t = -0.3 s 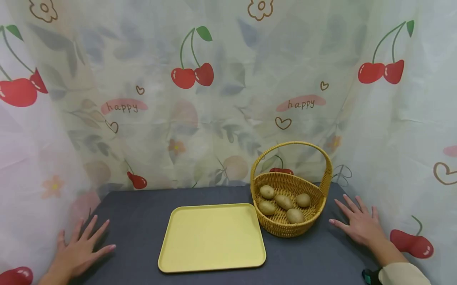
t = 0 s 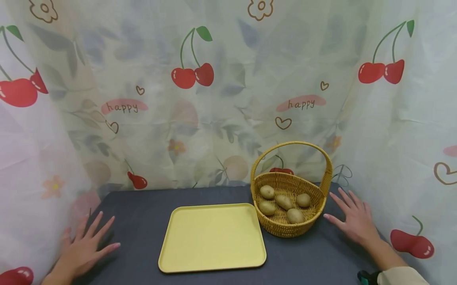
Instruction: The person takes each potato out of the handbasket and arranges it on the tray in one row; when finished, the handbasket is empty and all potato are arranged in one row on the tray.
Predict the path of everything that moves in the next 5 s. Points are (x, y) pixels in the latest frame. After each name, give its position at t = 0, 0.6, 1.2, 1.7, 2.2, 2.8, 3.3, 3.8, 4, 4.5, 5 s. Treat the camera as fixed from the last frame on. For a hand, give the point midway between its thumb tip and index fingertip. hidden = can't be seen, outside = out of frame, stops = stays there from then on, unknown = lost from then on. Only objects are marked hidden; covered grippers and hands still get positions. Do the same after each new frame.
potato: (294, 216) (294, 216) (294, 216) (294, 216) (292, 216) (289, 217) (286, 204) (269, 201) (260, 203) (237, 210) (215, 221)
left hand: (121, 226) (137, 215) (154, 215) (165, 228) (169, 237) (169, 242) stops
right hand: (324, 201) (305, 191) (287, 194) (286, 209) (288, 214) (284, 215) (281, 202) (268, 200) (258, 203) (234, 209) (213, 219)

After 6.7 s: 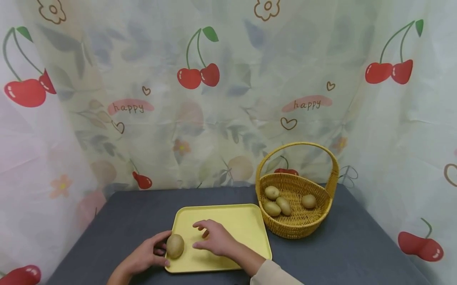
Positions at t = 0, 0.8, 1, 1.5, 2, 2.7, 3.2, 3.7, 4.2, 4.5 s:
potato: (283, 206) (283, 206) (283, 206) (283, 206) (284, 206) (282, 194) (277, 198) (251, 215) (219, 230) (203, 238)
right hand: (195, 232) (255, 201) (266, 192) (273, 192) (271, 201) (277, 193) (270, 197) (244, 212) (216, 227) (201, 235)

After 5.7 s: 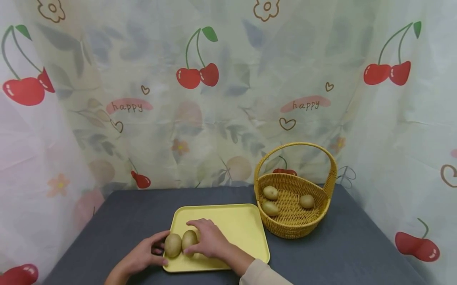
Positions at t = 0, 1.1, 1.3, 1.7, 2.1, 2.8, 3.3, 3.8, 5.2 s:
potato: (270, 208) (270, 208) (270, 208) (270, 208) (271, 209) (273, 203) (271, 201) (249, 211) (205, 239)
right hand: (187, 233) (253, 186) (260, 184) (264, 190) (261, 202) (267, 201) (267, 199) (246, 210) (202, 236)

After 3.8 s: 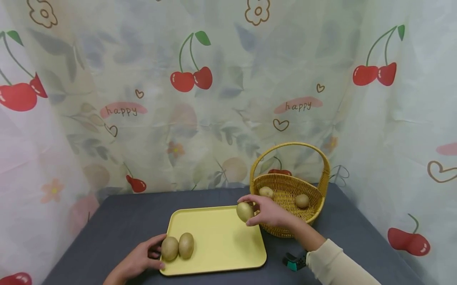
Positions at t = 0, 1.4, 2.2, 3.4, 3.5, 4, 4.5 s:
potato: (245, 211) (202, 241) stops
right hand: (242, 211) (198, 238) (213, 218) (263, 189) (262, 188) (258, 195) (262, 197)

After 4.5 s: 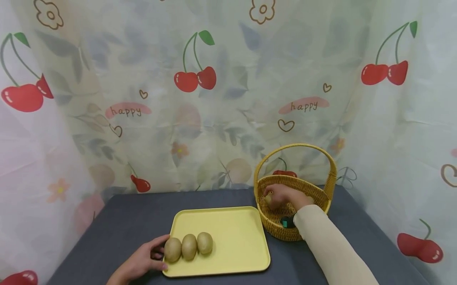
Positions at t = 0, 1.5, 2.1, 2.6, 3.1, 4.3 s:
potato: (271, 200) (238, 229) (220, 241) stops
right hand: (266, 199) (232, 227) (216, 238) (222, 229) (256, 206) (290, 198)

